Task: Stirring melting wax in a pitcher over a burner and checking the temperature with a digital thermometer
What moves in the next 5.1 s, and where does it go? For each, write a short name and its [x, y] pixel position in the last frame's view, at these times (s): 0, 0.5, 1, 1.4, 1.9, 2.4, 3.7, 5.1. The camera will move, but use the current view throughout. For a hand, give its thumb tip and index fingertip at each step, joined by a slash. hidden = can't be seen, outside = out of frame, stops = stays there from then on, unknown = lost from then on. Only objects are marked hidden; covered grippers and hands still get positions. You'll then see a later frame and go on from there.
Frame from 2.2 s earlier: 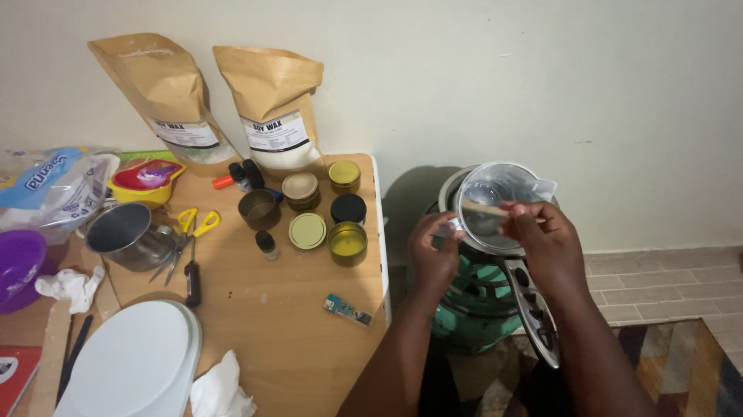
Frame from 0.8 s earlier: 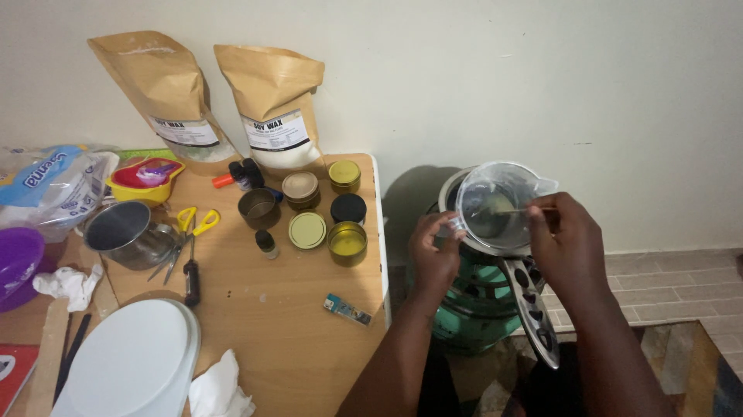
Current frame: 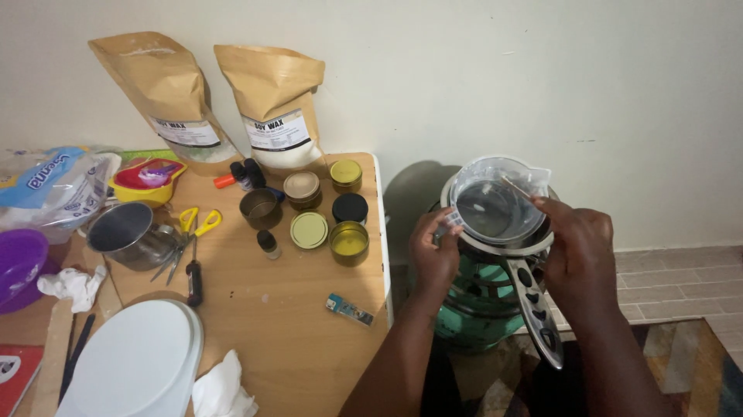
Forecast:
wooden stirring stick: [522, 192] [518, 203] [516, 195] [530, 207] [504, 224] [503, 198] [527, 214] [500, 223]
right hand: [558, 235]/[538, 202] [550, 229]/[531, 210] [555, 223]/[539, 203] [549, 219]/[549, 201] [526, 215]/[517, 208] [520, 219]/[513, 206] [547, 222]/[538, 216] [525, 231]/[511, 224]

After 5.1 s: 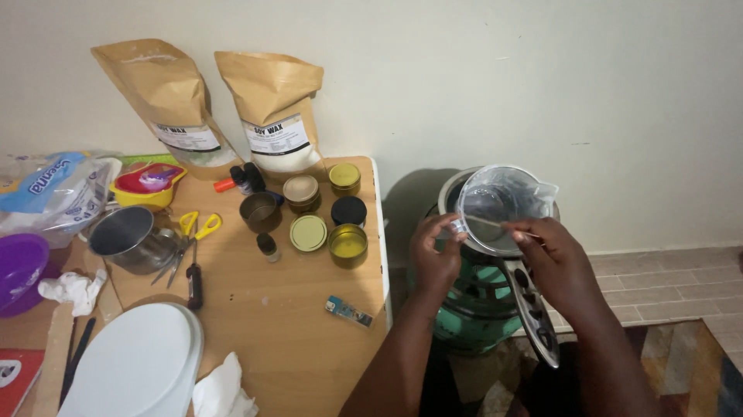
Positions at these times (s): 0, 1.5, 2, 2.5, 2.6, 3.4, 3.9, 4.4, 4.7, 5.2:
clear plastic measuring pitcher: [503, 210] [505, 211] [506, 211] [503, 210] [504, 211] [493, 202] [485, 198] stops
wooden stirring stick: [497, 225] [504, 205] [505, 227] [514, 207] [512, 204] [533, 218] [468, 187] stops
left hand: [469, 234]/[460, 219] [470, 234]/[462, 219] [464, 241]/[461, 220] [462, 241]/[459, 218] [463, 240]/[460, 219] [457, 231]/[452, 216] [459, 226]/[449, 214] [461, 228]/[442, 203] [462, 230]/[449, 205] [455, 227]/[448, 204]
right hand: [521, 232]/[507, 225] [537, 233]/[522, 220] [524, 235]/[516, 223] [546, 232]/[530, 222] [540, 227]/[525, 219] [546, 226]/[556, 203] [540, 269]/[534, 256] [530, 296]/[527, 285] [527, 308]/[533, 282] [516, 324]/[525, 278]

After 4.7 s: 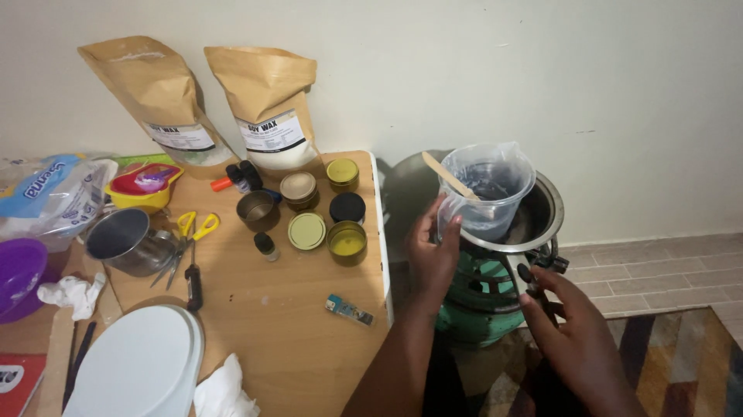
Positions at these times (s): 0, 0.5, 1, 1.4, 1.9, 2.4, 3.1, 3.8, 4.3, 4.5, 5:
clear plastic measuring pitcher: [486, 190] [485, 187] [486, 187] [488, 188] [483, 187] [498, 193] [505, 195] [504, 194] [495, 192] [491, 195] [489, 197]
right hand: [526, 302]/[532, 275] [516, 318]/[524, 272] [536, 279]/[509, 287] stops

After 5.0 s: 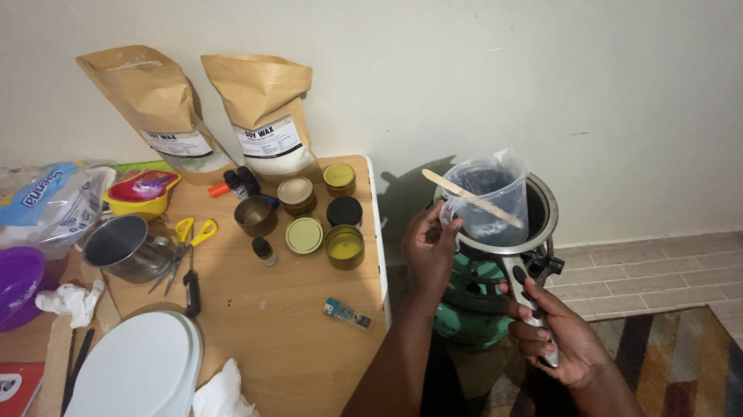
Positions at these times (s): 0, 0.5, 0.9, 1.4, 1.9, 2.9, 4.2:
clear plastic measuring pitcher: [485, 199] [490, 199] [499, 198] [504, 205] [500, 200] [478, 194] [486, 189]
left hand: [460, 225]/[445, 205] [459, 225]/[445, 204] [450, 229]/[444, 208] [443, 232]/[442, 213] [445, 229]/[442, 209] [452, 222]/[437, 206] [446, 233]/[439, 217]
right hand: [534, 281]/[507, 289] [533, 281]/[507, 290] [533, 281]/[505, 289] [533, 281]/[506, 289] [533, 281]/[506, 289] [533, 281]/[507, 289] [468, 229]/[478, 184]

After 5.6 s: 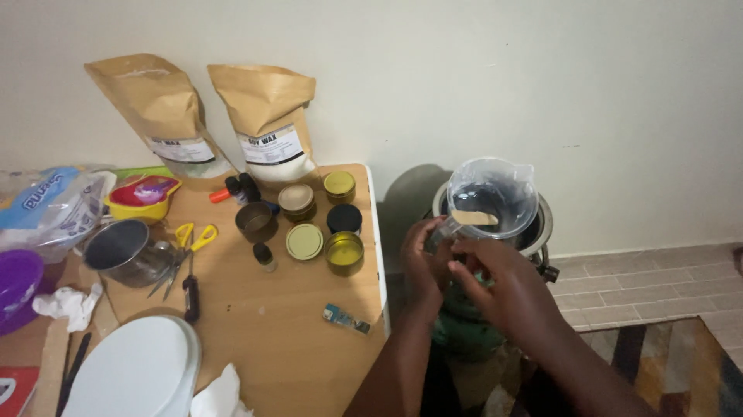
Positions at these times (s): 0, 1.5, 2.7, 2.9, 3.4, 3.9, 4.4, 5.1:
black digital probe thermometer: [192, 290] [192, 290] hidden hidden [427, 222] [456, 219] [467, 220] [630, 238]
left hand: [450, 240]/[445, 225] [433, 212]/[432, 248] [177, 271]/[166, 256] [160, 284]/[151, 284] [446, 248]/[444, 231] [470, 247]/[470, 240] [472, 247]/[473, 245] [461, 252]/[463, 240]
right hand: [458, 272]/[457, 249] [475, 237]/[476, 252] [483, 244]/[480, 265] [486, 246]/[484, 266] [478, 247]/[478, 256] [472, 245]/[473, 261] [479, 227]/[484, 218] [672, 223]/[659, 213]

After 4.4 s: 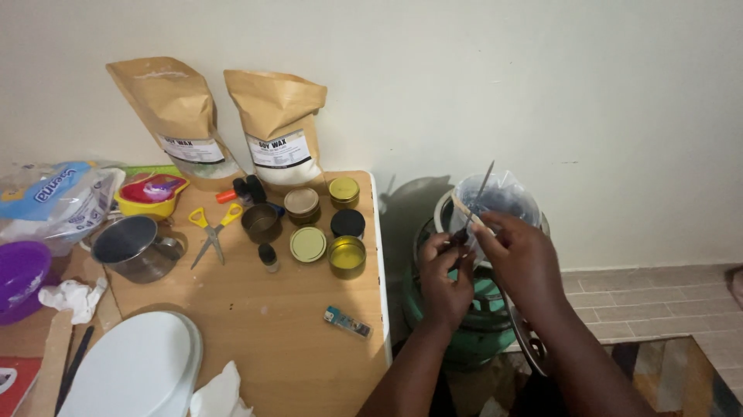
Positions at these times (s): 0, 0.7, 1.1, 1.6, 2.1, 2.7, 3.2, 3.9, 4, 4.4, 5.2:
black digital probe thermometer: [467, 225] [624, 247] [597, 278] [583, 248] [580, 251] [558, 273] [577, 257] [579, 245] [566, 246] [553, 252] [552, 255]
left hand: [470, 252]/[471, 249] [460, 255]/[462, 244] [459, 254]/[455, 246] [478, 255]/[469, 253] [481, 250]/[471, 261] [469, 250]/[457, 247] [468, 250]/[455, 245] stops
right hand: [477, 232]/[483, 223] [662, 233]/[650, 224] [604, 277]/[598, 267] [606, 272]/[597, 256] [619, 280]/[618, 266] [595, 287]/[592, 267] [630, 265]/[629, 264] [618, 241]/[632, 221] [607, 242]/[612, 222] [588, 248]/[589, 238] [591, 254]/[589, 240]

